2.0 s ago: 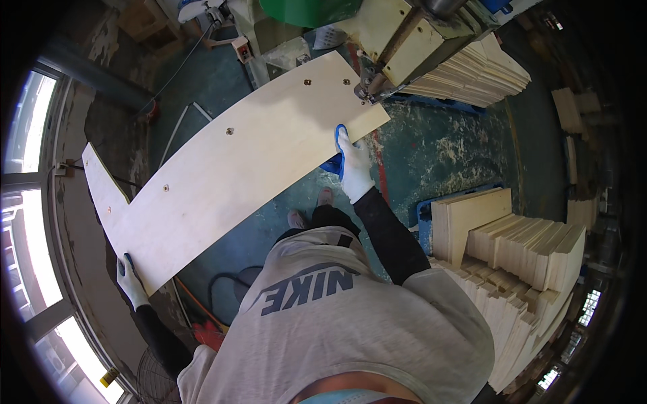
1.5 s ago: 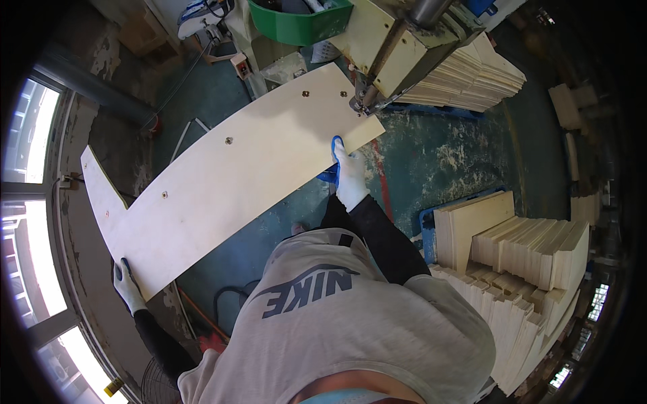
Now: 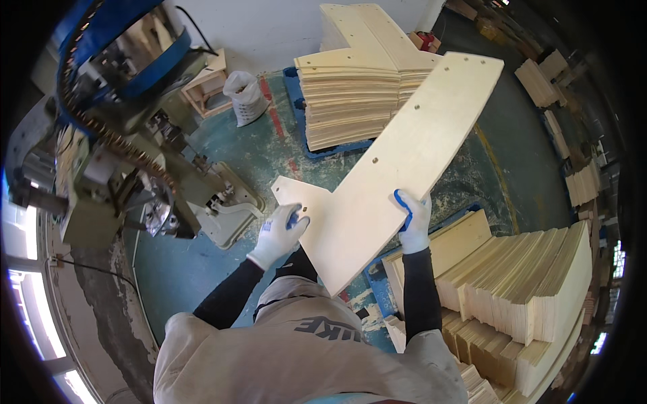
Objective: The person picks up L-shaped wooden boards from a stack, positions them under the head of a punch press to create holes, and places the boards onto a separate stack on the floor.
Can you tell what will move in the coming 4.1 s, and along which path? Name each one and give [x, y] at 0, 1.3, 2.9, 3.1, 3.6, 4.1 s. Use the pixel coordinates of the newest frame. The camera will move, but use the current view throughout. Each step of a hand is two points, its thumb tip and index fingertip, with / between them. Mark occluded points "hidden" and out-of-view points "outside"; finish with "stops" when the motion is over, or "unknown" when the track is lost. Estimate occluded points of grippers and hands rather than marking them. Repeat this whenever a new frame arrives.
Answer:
L-shaped plywood board: [389, 177] [361, 42] hidden hidden hidden [331, 28]
L-shaped plywood board: [455, 240] hidden [414, 265] [406, 253] [355, 186] [290, 140]
left hand: [307, 221]/[298, 208] [344, 57]/[325, 53] [422, 270]/[428, 280] [415, 254]/[422, 266] [395, 166]/[376, 189] [313, 208]/[299, 222]
right hand: [399, 192]/[405, 176] [405, 49]/[413, 47] [398, 239]/[393, 238] [398, 242]/[394, 242] [327, 159]/[325, 162] [310, 80]/[305, 86]

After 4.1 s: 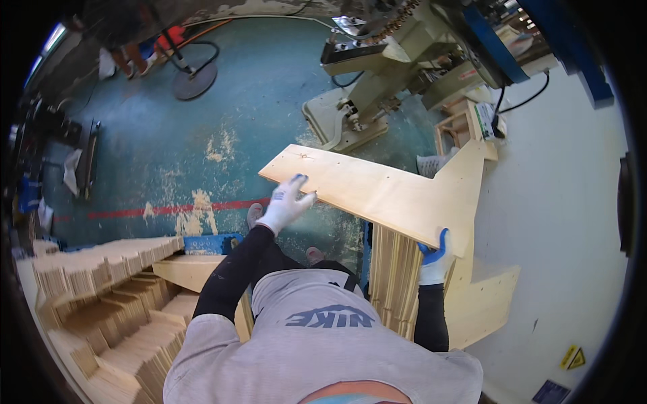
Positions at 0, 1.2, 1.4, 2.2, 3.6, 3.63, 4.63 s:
L-shaped plywood board: [389, 199] [332, 141] [326, 129] [334, 114] [331, 116] [333, 123] [354, 143]
left hand: [312, 196]/[303, 178] [258, 54]/[257, 65] [265, 36]/[265, 48] [293, 30]/[308, 21] [290, 25]/[306, 19] [294, 29]/[310, 23] [301, 35]/[294, 49]
right hand: [448, 231]/[442, 225] [339, 198]/[343, 191] [330, 193]/[337, 187] [338, 190]/[346, 185] [343, 226]/[354, 220] [345, 231]/[356, 224] [353, 247]/[365, 234]

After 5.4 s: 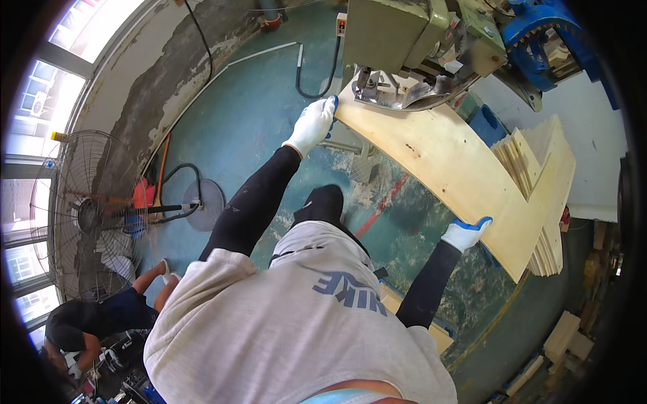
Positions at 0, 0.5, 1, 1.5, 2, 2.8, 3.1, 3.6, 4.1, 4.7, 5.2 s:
L-shaped plywood board: [450, 164] [450, 164] [397, 193] [350, 152] [359, 139] [358, 138] [329, 144] [301, 121] [316, 109] [311, 110] [317, 105]
left hand: [334, 98]/[335, 113] [332, 97]/[333, 111] [262, 167]/[271, 165] [223, 93]/[229, 95] [244, 73]/[247, 64] [248, 59]/[253, 53] [207, 65]/[222, 60] [221, 109]/[222, 99] [234, 82]/[244, 79] [273, 114]/[290, 113] [279, 105]/[292, 105]
right hand: [492, 220]/[487, 203] [492, 217]/[488, 201] [456, 238]/[451, 220] [396, 213]/[397, 199] [406, 197]/[406, 185] [423, 228]/[424, 212] [408, 240]/[409, 225] [364, 193]/[366, 178] [379, 180]/[380, 171] [380, 174]/[382, 165] [448, 251]/[442, 233]

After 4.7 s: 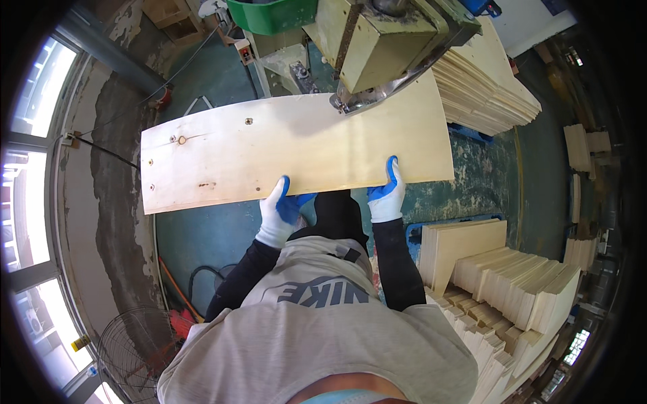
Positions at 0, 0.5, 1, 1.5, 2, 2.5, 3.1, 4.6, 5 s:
L-shaped plywood board: [303, 146] [303, 138] [282, 183] [243, 200] [230, 188] [230, 173] stops
left hand: [276, 175]/[285, 162] [276, 163]/[283, 154] [239, 207]/[236, 194] [195, 224]/[199, 212] [199, 206]/[194, 195] [199, 191]/[190, 181] stops
right hand: [396, 157]/[389, 148] [477, 172]/[459, 161] [424, 164]/[419, 160] [381, 163]/[377, 159] [359, 144]/[356, 141] [360, 144]/[358, 136] [339, 121]/[362, 126] [348, 95]/[337, 98] [342, 110]/[350, 86]

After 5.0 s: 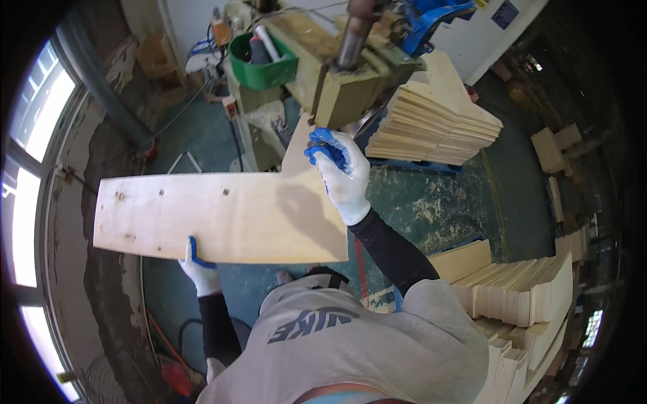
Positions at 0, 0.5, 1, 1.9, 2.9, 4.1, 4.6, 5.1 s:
L-shaped plywood board: [224, 219] [216, 222] [224, 221] [191, 233] [178, 243] [413, 206] [478, 125] [489, 96]
left hand: [191, 237]/[182, 226] [183, 239]/[173, 229] [186, 233]/[177, 225] [157, 244]/[159, 238] [149, 250]/[149, 246] [351, 218]/[352, 218] [449, 121]/[444, 120] [436, 117]/[433, 117]
right hand: [316, 151]/[320, 132] [485, 17]/[506, 17] [335, 195]/[330, 195] [297, 230]/[291, 224] [303, 201]/[295, 202] [469, 182]/[463, 180] [493, 154]/[499, 150] [482, 124]/[484, 122]

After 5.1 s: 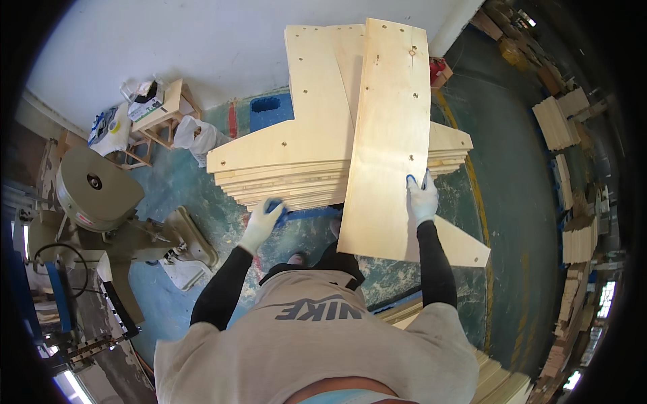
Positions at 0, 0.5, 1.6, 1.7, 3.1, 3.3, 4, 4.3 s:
L-shaped plywood board: [386, 151] [373, 88] hidden hidden [246, 184] stops
L-shaped plywood board: hidden hidden [372, 322] [371, 322] [211, 373] [217, 359] [264, 297] [268, 302]
left hand: [280, 207]/[281, 204] [297, 240]/[297, 240] [359, 348]/[362, 352] [358, 350]/[361, 356] outside [196, 393]/[194, 391] [178, 369]/[181, 367] [184, 386]/[188, 382]
right hand: [408, 177]/[417, 168] [389, 104]/[399, 99] [323, 308]/[321, 307] [327, 313]/[325, 311] [209, 391]/[194, 395] [204, 356]/[191, 342] [253, 331]/[254, 324] [245, 376]/[245, 362]

